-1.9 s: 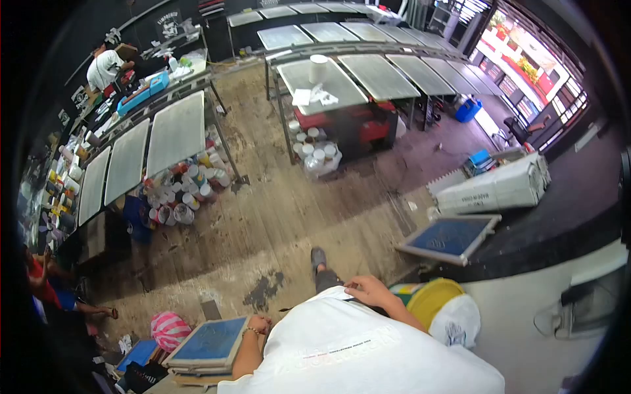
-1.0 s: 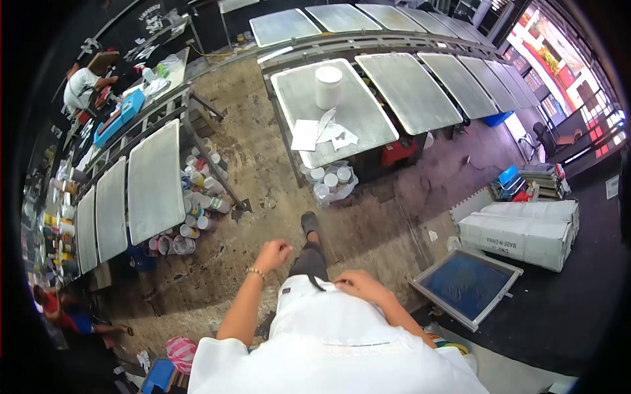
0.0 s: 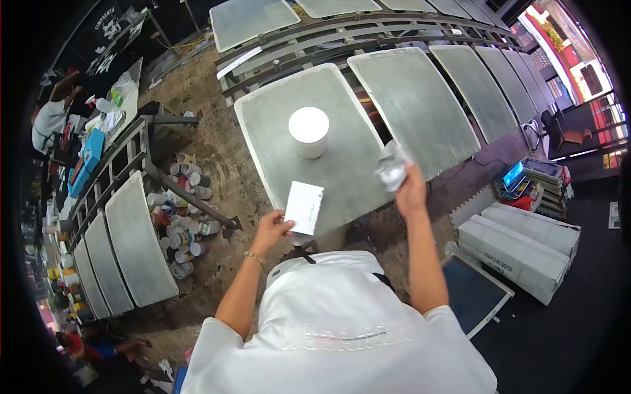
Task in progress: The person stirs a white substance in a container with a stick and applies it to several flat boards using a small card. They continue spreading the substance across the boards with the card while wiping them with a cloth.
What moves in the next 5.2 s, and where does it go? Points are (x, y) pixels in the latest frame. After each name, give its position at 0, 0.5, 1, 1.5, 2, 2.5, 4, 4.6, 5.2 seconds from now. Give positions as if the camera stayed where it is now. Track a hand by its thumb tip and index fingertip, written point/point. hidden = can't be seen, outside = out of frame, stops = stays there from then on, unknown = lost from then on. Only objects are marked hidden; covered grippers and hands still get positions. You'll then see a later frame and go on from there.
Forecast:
white plastic jar: (310, 136) (310, 136) (321, 152) (323, 167) (353, 185) (340, 176) (310, 138) (304, 137) (302, 130)
round white jar lid: (309, 125) (309, 125) (320, 146) (315, 162) (343, 186) (257, 203) (141, 211) stops
crumpled white cloth: (392, 166) (415, 131) stops
flat white stirring stick: (239, 62) (239, 62) (239, 62) (239, 62) (239, 62) (239, 62) (239, 62) (226, 53) (275, 139)
left hand: (293, 219)/(289, 216) (326, 147)/(305, 112) (338, 161)/(330, 126) (332, 163)/(314, 143) (355, 207)/(346, 170) (259, 206)/(241, 195) (222, 116)/(220, 119) (218, 66)/(219, 63) (259, 168)/(265, 162)
right hand: (406, 160)/(400, 155) (412, 128)/(421, 112) (323, 173)/(310, 128) (313, 194)/(318, 157) (349, 206)/(348, 169) (329, 197)/(341, 160) (296, 157)/(317, 134) (292, 153)/(311, 133) (280, 126)/(281, 131)

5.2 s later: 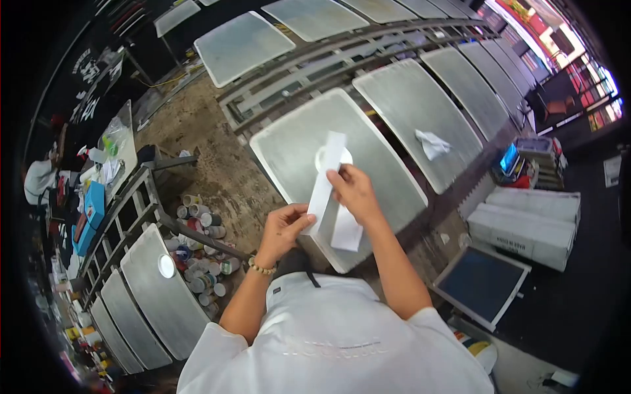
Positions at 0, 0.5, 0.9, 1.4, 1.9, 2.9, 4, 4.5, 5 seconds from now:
white plastic jar: (333, 164) (333, 164) (333, 164) (333, 164) (333, 164) (276, 254) (208, 367) (173, 390) (161, 391)
small white card: (347, 230) (347, 230) (346, 227) (342, 239) (318, 265) (195, 315) stops
flat white stirring stick: (324, 183) (330, 236) (307, 250) (321, 231) (298, 268) (192, 317) (178, 368) (167, 390) outside
left hand: (312, 213)/(314, 206) (331, 257)/(322, 255) (312, 262)/(306, 265) (327, 250)/(316, 248) (305, 279)/(303, 276) (200, 328)/(197, 326) (201, 382)/(187, 367) outside/(175, 386) outside/(161, 389)
right hand: (329, 170)/(327, 173) (361, 230)/(367, 238) (350, 233)/(363, 203) (345, 235)/(354, 219) (327, 247)/(330, 230) (273, 264)/(276, 238) (218, 377)/(205, 357) outside/(165, 381) (161, 350)/(159, 348)

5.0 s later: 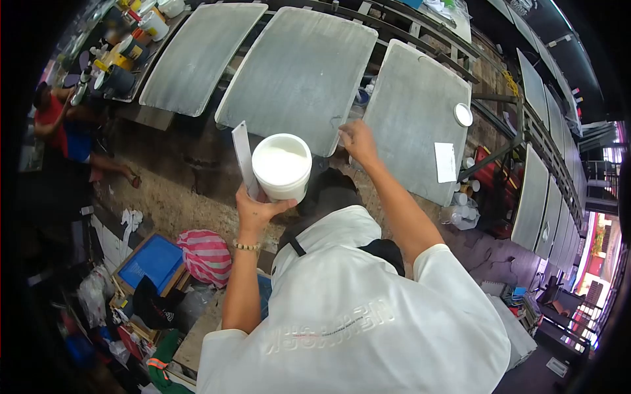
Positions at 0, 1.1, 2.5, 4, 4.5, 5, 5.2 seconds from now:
white plastic jar: (282, 170) (292, 101) (338, 93) (269, 66) (289, 80) (279, 75) (273, 72)
flat white stirring stick: (245, 160) (262, 90) (315, 71) (234, 40) (266, 53) (263, 56) (253, 51)
left hand: (293, 198)/(269, 166) (299, 122)/(281, 101) (340, 116)/(332, 95) (201, 45)/(211, 37) (234, 53)/(249, 49) (235, 60)/(241, 59) (227, 56)/(232, 53)
right hand: (340, 133)/(340, 127) (334, 119)/(336, 115) (413, 263)/(414, 259) (268, 89)/(287, 47) (285, 104)/(306, 62) (280, 95)/(295, 53) (275, 94)/(286, 53)

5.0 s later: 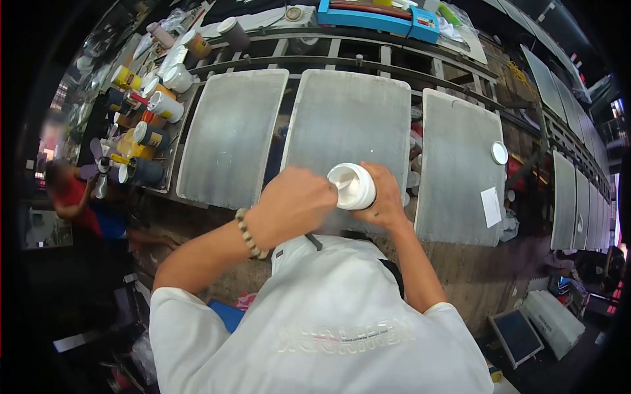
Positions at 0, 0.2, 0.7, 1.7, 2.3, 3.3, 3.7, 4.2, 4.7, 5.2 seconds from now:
white plastic jar: (352, 187) (342, 181) (295, 167) (230, 150) (241, 134) (248, 173) (261, 183) (273, 179) (277, 148) (342, 164)
flat white stirring stick: (342, 184) (327, 176) (261, 163) (201, 161) (216, 146) (202, 106) (231, 98) (217, 100) (225, 133) (297, 162)
left hand: (313, 192)/(317, 187) (300, 185)/(303, 179) (237, 175)/(246, 167) (186, 164)/(194, 160) (203, 155)/(209, 148) (196, 117)/(199, 115) (228, 110)/(229, 105) (207, 112)/(212, 105) (209, 130)/(214, 129) (291, 153)/(291, 162)
right hand: (354, 202)/(363, 160) (347, 200)/(351, 158) (303, 184)/(299, 143) (236, 167)/(234, 130) (238, 153)/(250, 116) (235, 189)/(260, 159) (246, 197)/(275, 170) (257, 194)/(288, 167) (275, 165)/(289, 130) (345, 182)/(357, 144)

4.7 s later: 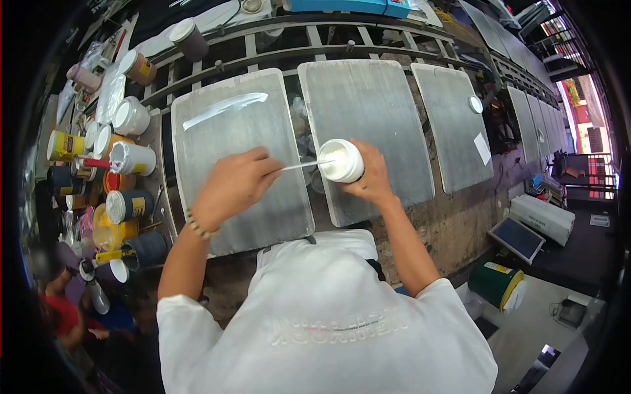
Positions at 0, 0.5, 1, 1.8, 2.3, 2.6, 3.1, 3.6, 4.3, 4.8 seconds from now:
white plastic jar: (341, 161) (399, 157) (407, 129) (435, 147) (435, 143) (432, 142) (454, 142) (472, 131) (474, 122) (470, 123)
flat white stirring stick: (305, 164) (364, 171) (358, 134) (384, 96) (366, 101) (373, 95) (383, 110) (370, 106) (401, 102) (457, 89)
left hand: (278, 168)/(279, 164) (371, 163)/(367, 171) (360, 138)/(363, 141) (386, 110)/(384, 102) (364, 111)/(361, 107) (375, 103)/(373, 97) (387, 110)/(386, 114) (379, 122)/(376, 116) (412, 99)/(405, 99) (463, 96)/(457, 90)
right hand: (343, 179)/(353, 139) (406, 171)/(412, 137) (413, 146)/(420, 112) (429, 160)/(445, 134) (430, 155)/(448, 129) (428, 155)/(446, 129) (446, 153)/(466, 135) (466, 137)/(481, 125) (469, 126)/(484, 116) (472, 161)/(479, 150)

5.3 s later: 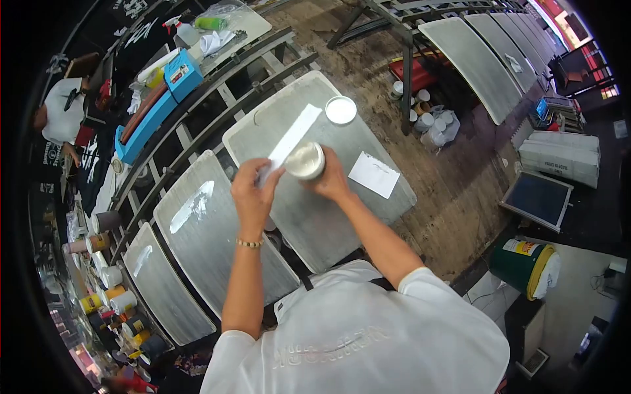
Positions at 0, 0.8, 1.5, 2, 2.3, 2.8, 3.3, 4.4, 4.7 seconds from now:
white plastic jar: (306, 162) (292, 121) stops
small white card: (374, 174) (370, 172) (329, 211) (240, 298) (208, 317) (228, 306) (387, 296) (520, 141) (514, 113)
flat white stirring stick: (290, 143) (284, 105) stops
left hand: (281, 167)/(269, 158) (274, 119)/(261, 114) (316, 210)/(298, 202) (231, 303)/(229, 304) (201, 322)/(196, 322) (222, 317)/(220, 304) (380, 308)/(395, 304) (525, 136)/(521, 136) (521, 113)/(515, 107)
right hand: (302, 181)/(316, 143) (371, 179)/(388, 160) (341, 207)/(345, 194) (250, 286)/(240, 269) (213, 309)/(204, 297) (242, 311)/(242, 304) (402, 284)/(395, 285) (530, 146)/(523, 143) (524, 98)/(522, 100)

